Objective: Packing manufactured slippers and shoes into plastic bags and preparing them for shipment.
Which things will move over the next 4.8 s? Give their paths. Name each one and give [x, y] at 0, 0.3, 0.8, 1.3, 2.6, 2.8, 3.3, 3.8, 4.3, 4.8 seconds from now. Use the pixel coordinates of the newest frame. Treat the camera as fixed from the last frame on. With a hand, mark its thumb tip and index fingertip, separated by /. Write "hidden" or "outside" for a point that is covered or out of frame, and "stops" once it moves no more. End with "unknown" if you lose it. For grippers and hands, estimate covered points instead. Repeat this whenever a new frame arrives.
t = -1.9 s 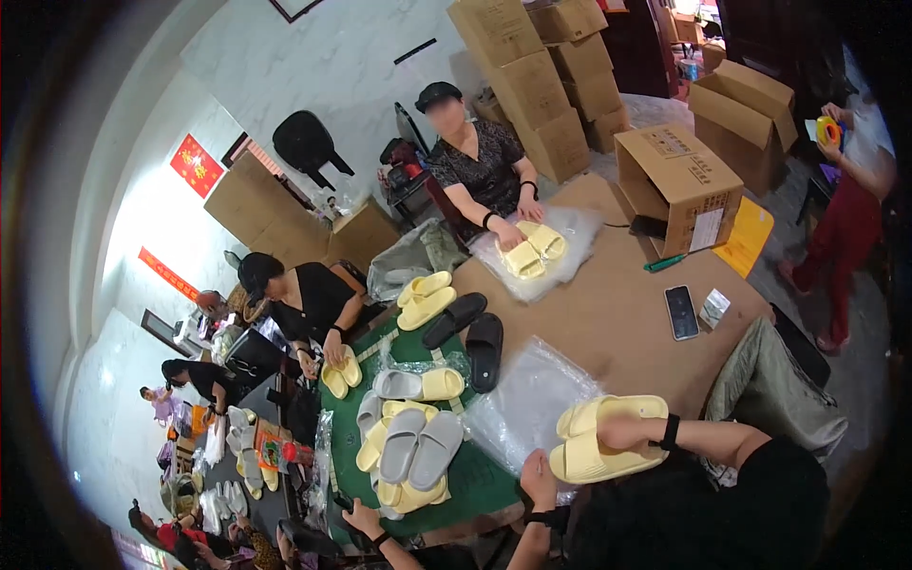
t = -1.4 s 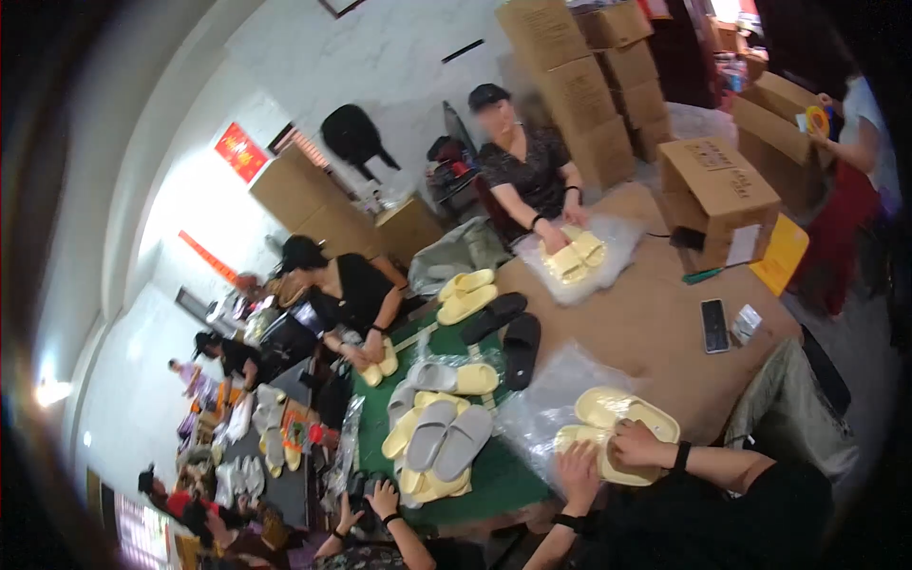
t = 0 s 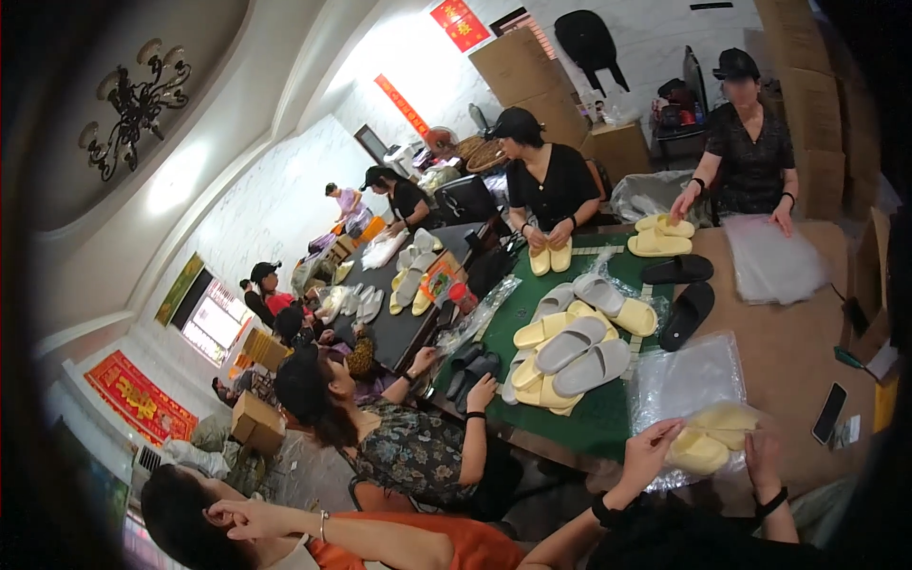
pair of yellow slippers: [710, 437] [687, 451] [665, 454] [728, 439] [771, 347] stops
pair of grey slippers: [583, 356] [583, 356] [583, 356] [583, 356] [583, 356] [587, 355] [577, 363] [587, 342] [679, 408] [698, 420]
clear plastic bag: [705, 435] [690, 448] [675, 453] [719, 435] [769, 360] stops
left hand: [677, 429]/[678, 419] [657, 431]/[660, 419] [616, 460]/[620, 449] [649, 418]/[652, 415] [598, 402]/[587, 387] [596, 376]/[581, 364] [599, 367]/[582, 353] [588, 361]/[577, 347] [660, 406]/[659, 406] [679, 442]/[676, 427]
right hand: [748, 443]/[756, 428] [770, 408]/[776, 392] [728, 428]/[728, 420] [780, 394]/[768, 391] [673, 495]/[677, 481] [677, 498]/[679, 483] [674, 500]/[673, 488] [673, 510]/[675, 499] [671, 500]/[669, 490] [700, 476]/[699, 468]

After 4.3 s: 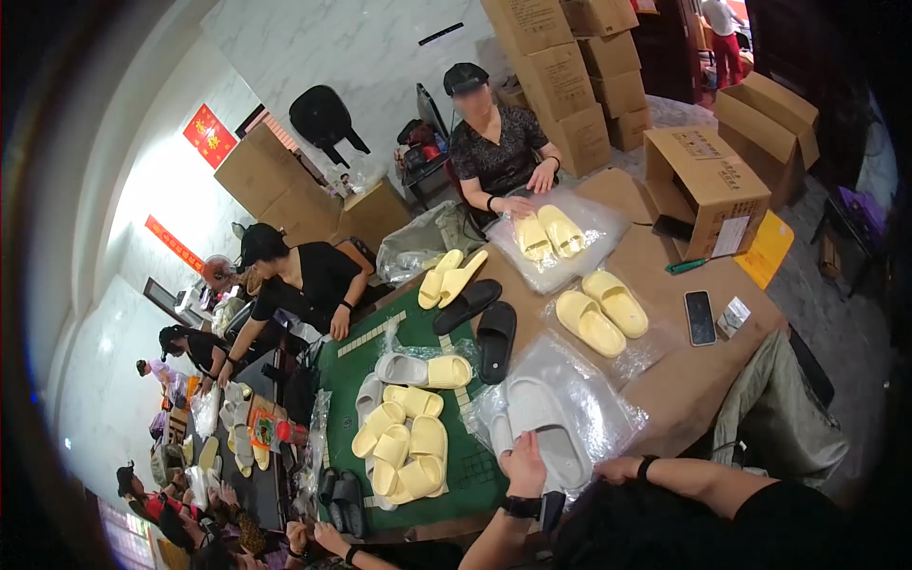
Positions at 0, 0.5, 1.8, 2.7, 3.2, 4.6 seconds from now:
pair of grey slippers: [539, 430] [568, 423] [568, 443] [640, 487] [627, 484] [619, 457]
clear plastic bag: [560, 409] [560, 409] [560, 409] [547, 419] [545, 433] [545, 416]
left hand: [521, 437]/[521, 436] [565, 450]/[552, 439] [580, 496]/[580, 484] [570, 488]/[564, 484] [556, 487]/[554, 479] [556, 464]/[546, 450]
right hand: [605, 483]/[596, 477] [613, 453]/[607, 448] [588, 449]/[582, 439] [652, 474]/[640, 479] [642, 465]/[633, 468] [623, 450]/[623, 450]

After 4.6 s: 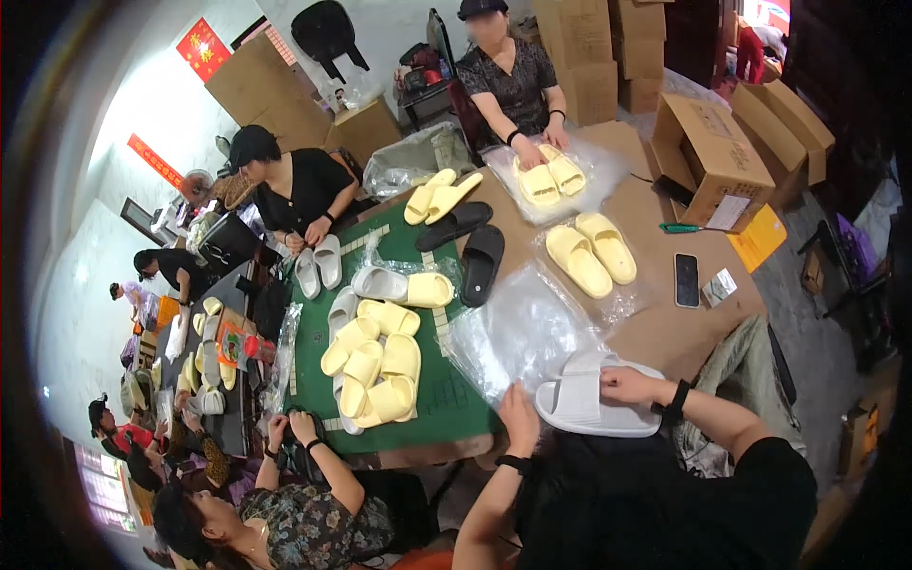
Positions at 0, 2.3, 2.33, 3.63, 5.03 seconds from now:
pair of grey slippers: [598, 398] [594, 381] [591, 379] [528, 380] [526, 388]
clear plastic bag: [530, 342] [562, 370] [560, 369] [524, 369] [533, 384]
left hand: [530, 398]/[521, 382] [538, 392]/[530, 370] [538, 392]/[530, 368] [559, 398]/[562, 373] [472, 410]/[466, 391]
right hand: [600, 393]/[599, 393] [596, 379]/[596, 378] [591, 380]/[592, 377] [553, 375]/[542, 359] [571, 332]/[556, 332]

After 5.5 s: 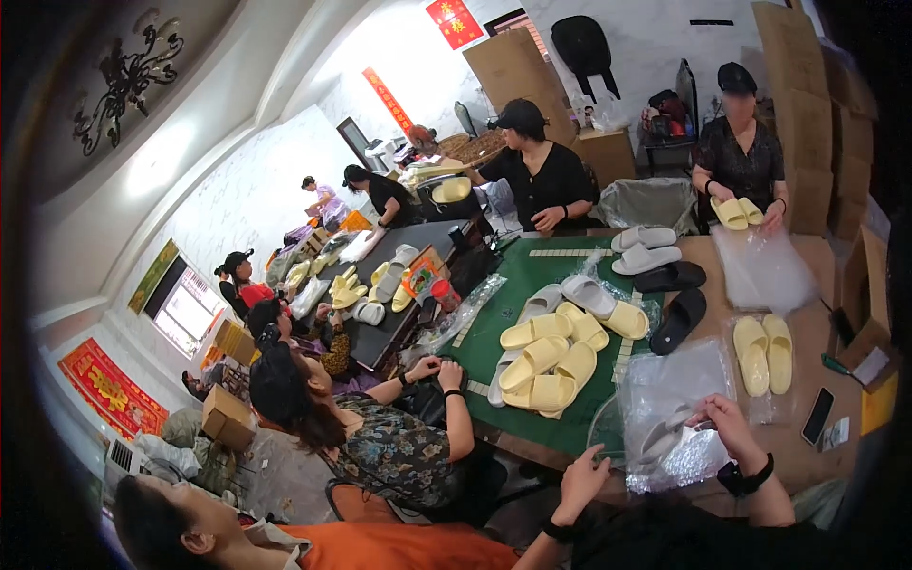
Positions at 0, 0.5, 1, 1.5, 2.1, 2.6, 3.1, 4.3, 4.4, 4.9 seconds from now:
pair of grey slippers: [663, 437] [659, 433] [637, 429] [637, 441] [640, 428] [656, 452] [644, 438] [785, 314] [774, 316] [763, 345]
clear plastic bag: [663, 437] [661, 433] [649, 429] [649, 433] [654, 425] [656, 450] [644, 438] [783, 321] [772, 325] [763, 355]
left hand: [612, 459]/[603, 446] [610, 434]/[616, 434] [585, 431]/[588, 425] [581, 432]/[587, 424] [612, 434]/[617, 424] [633, 436]/[639, 426] [628, 432]/[633, 421] [567, 421]/[574, 416] [558, 419]/[565, 414] [560, 402]/[566, 400]
right hand: [709, 405]/[702, 409] [714, 413]/[716, 412] [720, 406]/[722, 412] [724, 398]/[728, 404] [741, 398]/[747, 390] [690, 477]/[690, 419] [657, 485]/[664, 437] [800, 341]/[797, 334] [784, 359]/[783, 354] [768, 405]/[771, 403]

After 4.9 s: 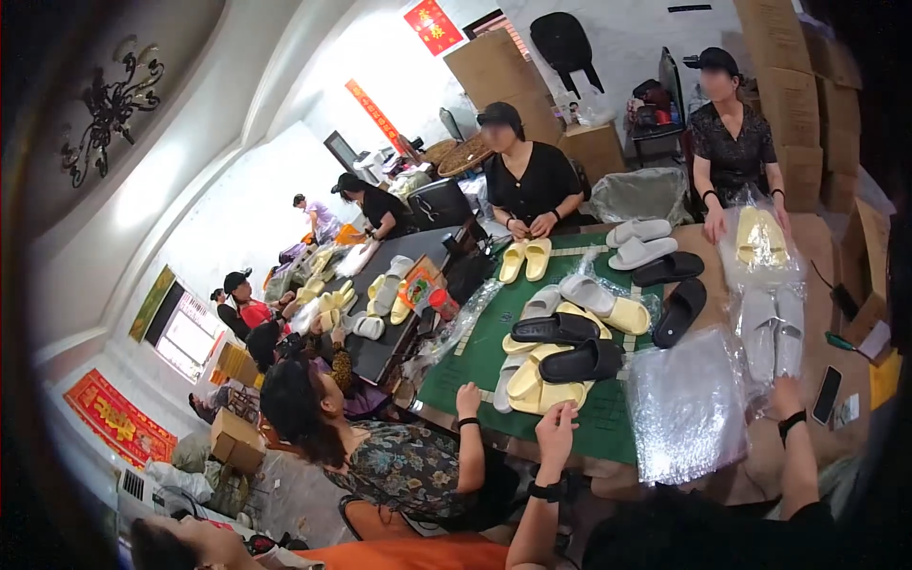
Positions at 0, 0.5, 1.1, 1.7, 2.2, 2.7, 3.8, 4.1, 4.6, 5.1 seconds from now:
pair of black slippers: [569, 346] [571, 344] [572, 348] [563, 345] [572, 348] [594, 330] [694, 423] [696, 425] [696, 425] [701, 415]
left hand: [569, 404]/[576, 402] [581, 377]/[571, 366] [611, 357]/[574, 339] [588, 345]/[554, 323] [594, 344]/[579, 332] [604, 340]/[597, 321] [656, 460]/[656, 450] [659, 482]/[662, 467] [665, 488]/[666, 476] [662, 476]/[662, 472]
right hand: [779, 392]/[781, 389] [722, 442]/[727, 429] [711, 462]/[714, 451] [705, 464]/[708, 456] [713, 478]/[718, 468] [701, 458]/[702, 448] [728, 430]/[736, 411] [718, 436]/[733, 411] [679, 447]/[685, 424] [698, 430]/[708, 413]

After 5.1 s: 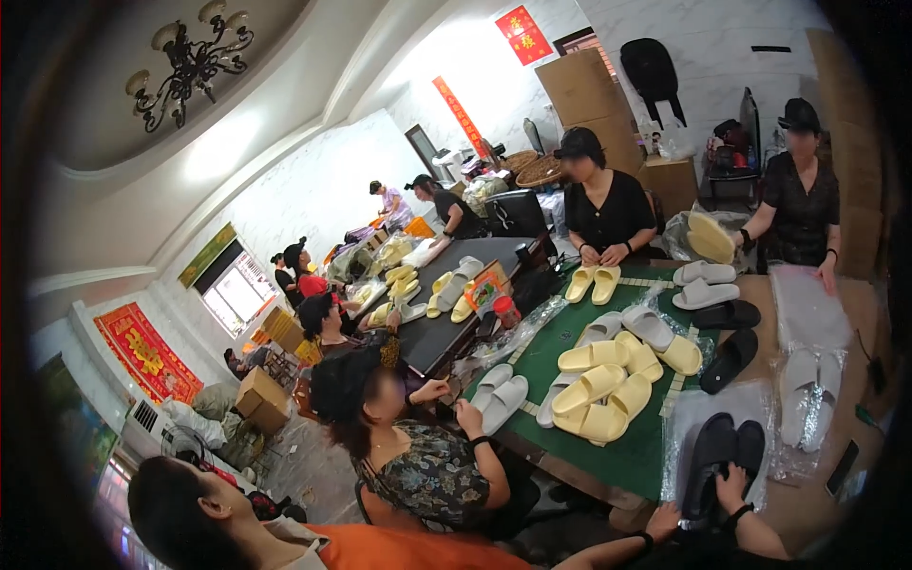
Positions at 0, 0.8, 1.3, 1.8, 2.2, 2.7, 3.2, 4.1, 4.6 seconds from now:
pair of black slippers: [724, 465] [744, 494] [722, 521] [724, 537] [731, 520] [734, 498] [746, 440] [707, 460] [698, 467]
clear plastic bag: [717, 442] [718, 442] [721, 439] [740, 438] [740, 433] [748, 437] [765, 421] [712, 456] [702, 463]
left hand: [675, 518]/[676, 514] [687, 521]/[694, 508] [691, 505]/[699, 496] [706, 477]/[705, 477] [708, 472]/[709, 469] [717, 486]/[730, 474] [730, 507]/[739, 496] [697, 470]/[702, 470] [698, 492]/[702, 493]
right hand: [719, 478]/[731, 463] [760, 509]/[757, 511] [751, 528]/[743, 535] [739, 540]/[729, 538] [731, 528]/[733, 519] [730, 506]/[734, 499] [739, 469]/[745, 463] [731, 463]/[736, 441] [747, 458]/[766, 422]

